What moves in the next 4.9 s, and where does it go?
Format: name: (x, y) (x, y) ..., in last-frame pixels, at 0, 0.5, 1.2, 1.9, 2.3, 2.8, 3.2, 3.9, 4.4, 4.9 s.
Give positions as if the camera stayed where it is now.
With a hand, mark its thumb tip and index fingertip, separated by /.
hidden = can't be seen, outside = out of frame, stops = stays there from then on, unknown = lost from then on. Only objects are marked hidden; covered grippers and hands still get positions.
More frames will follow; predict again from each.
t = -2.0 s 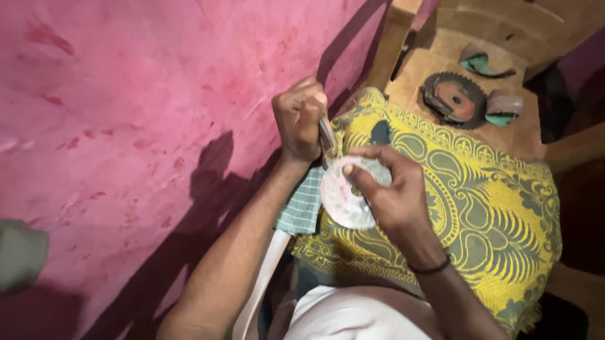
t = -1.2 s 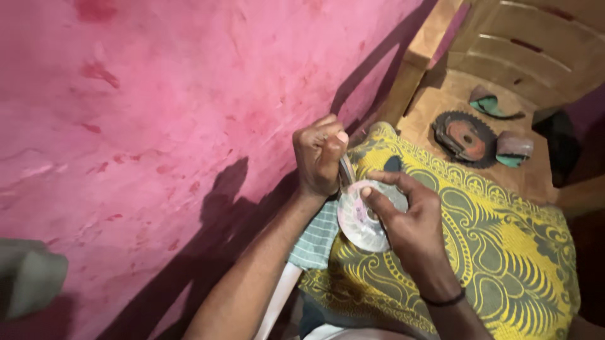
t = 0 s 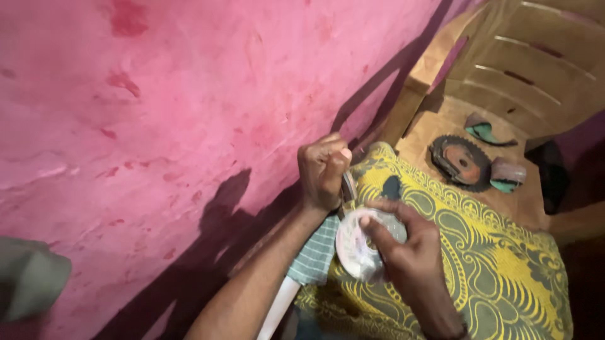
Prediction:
silver grinding disc: (372, 244) (375, 242) (374, 247) (373, 244) (369, 242) (367, 231) (369, 240) (371, 245) (368, 229) (370, 248)

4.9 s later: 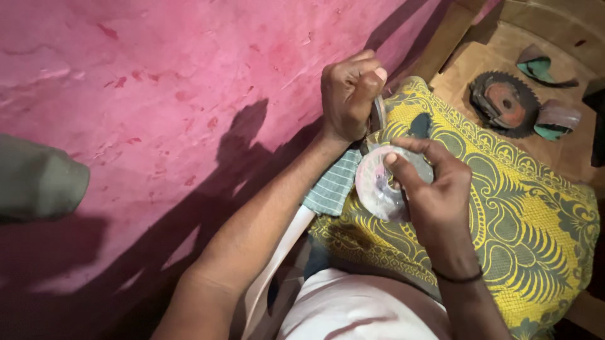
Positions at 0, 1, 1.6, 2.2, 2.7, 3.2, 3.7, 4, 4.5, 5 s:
red metal cutter head: (379, 111) (376, 110) (351, 105) (351, 103) (350, 103) (340, 90) (361, 105) (383, 112) (388, 109) (388, 102)
silver grinding disc: (394, 182) (413, 211) (388, 210) (385, 207) (377, 206) (404, 193) (425, 184) (421, 179) (417, 177) (407, 174)
left hand: (377, 66)/(361, 85) (371, 70)/(363, 89) (339, 63)/(346, 89) (336, 57)/(345, 86) (339, 60)/(347, 88) (321, 29)/(336, 66) (341, 50)/(360, 78) (348, 71)/(387, 73) (357, 76)/(396, 63) (356, 78)/(398, 60)
right hand: (389, 146)/(392, 136) (403, 187)/(400, 179) (372, 197)/(380, 130) (367, 192)/(380, 128) (367, 197)/(372, 134) (400, 171)/(400, 151) (424, 164)/(431, 141) (417, 158)/(428, 135) (417, 155)/(424, 138) (405, 151)/(410, 134)

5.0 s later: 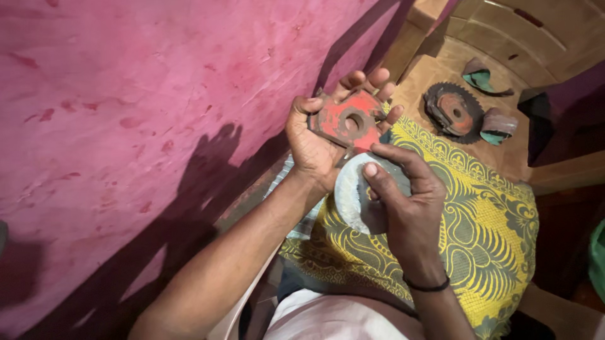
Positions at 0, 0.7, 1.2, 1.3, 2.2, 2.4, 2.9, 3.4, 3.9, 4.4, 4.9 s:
silver grinding disc: (372, 193) (367, 183) (365, 178) (361, 193) (362, 191) (368, 170) (363, 184) (362, 191) (369, 170) (365, 190) hidden
left hand: (316, 99)/(357, 80) (315, 105)/(352, 101) (310, 103)/(343, 93) (306, 99)/(344, 91) (306, 98)/(344, 90) (308, 99)/(345, 91) (303, 98)/(342, 83) stops
right hand: (369, 170)/(373, 152) (366, 158)/(365, 148) (364, 159)/(362, 147) (364, 160)/(364, 147) (365, 155)/(366, 144) (370, 155)/(369, 143) (363, 157)/(364, 145) (367, 155)/(368, 142) (369, 154)/(369, 143) (368, 156)/(369, 143) (511, 231)/(558, 182)

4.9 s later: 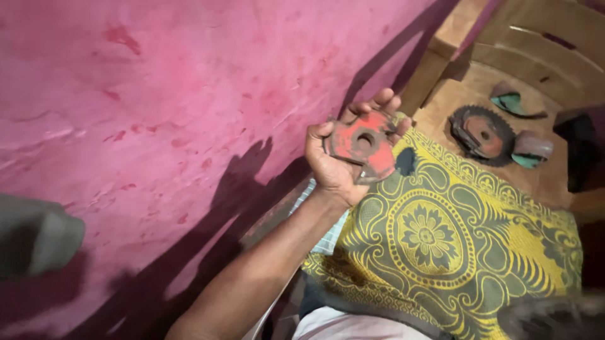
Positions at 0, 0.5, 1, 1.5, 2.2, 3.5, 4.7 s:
silver grinding disc: hidden hidden hidden hidden (406, 222) (382, 188) (380, 197)
right hand: (522, 250)/(565, 205) (425, 203)/(437, 173) (412, 192)/(418, 166) (471, 220)/(477, 192) (403, 201)/(407, 181) (381, 169)/(381, 160) (382, 171)/(383, 161)

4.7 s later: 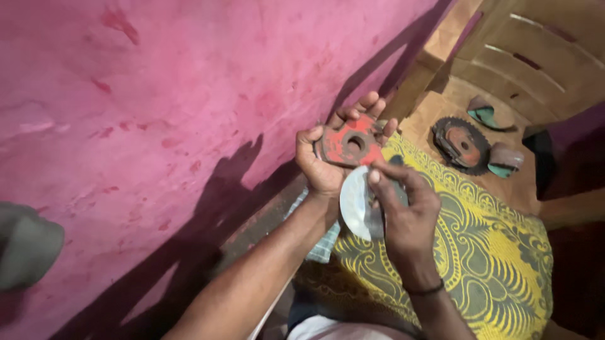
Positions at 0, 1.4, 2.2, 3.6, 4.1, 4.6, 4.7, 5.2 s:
red metal cutter head: (353, 144) (353, 144) (352, 145) (322, 185) (324, 179) (327, 176) stops
silver grinding disc: (372, 202) (372, 200) (402, 222) (376, 237) (390, 227) (366, 234) (363, 233) (364, 226)
left hand: (319, 127)/(353, 118) (321, 126)/(355, 119) (321, 118)/(354, 109) (322, 165)/(312, 143) (340, 173)/(312, 139) (345, 168)/(316, 151) stops
right hand: (376, 176)/(376, 166) (373, 174)/(375, 165) (411, 198)/(402, 188) (364, 213)/(359, 210) (389, 209)/(397, 197) (356, 212)/(360, 202) (354, 213)/(359, 203) (355, 204)/(363, 196)

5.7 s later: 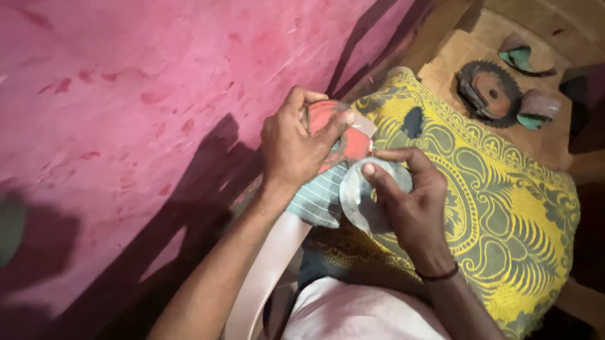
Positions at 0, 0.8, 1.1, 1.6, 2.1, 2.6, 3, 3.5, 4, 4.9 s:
silver grinding disc: (376, 195) (384, 190) (382, 185) (377, 174) (378, 179) (408, 183) (380, 192) (375, 183) (381, 199) (384, 193)
left hand: (349, 110)/(327, 101) (360, 107)/(333, 97) (360, 110)/(334, 101) (358, 110)/(330, 99) (360, 112)/(331, 102) (359, 112)/(328, 100) (362, 109)/(330, 98) (360, 112)/(331, 101) (363, 110)/(335, 99) (360, 115)/(334, 104)
right hand: (365, 160)/(376, 149) (373, 156)/(379, 147) (373, 155)/(380, 147) (372, 156)/(380, 148) (371, 151)/(377, 144) (410, 165)/(418, 151) (372, 169)/(372, 154) (372, 165)/(373, 154) (375, 162)/(377, 150) (379, 160)/(375, 150)

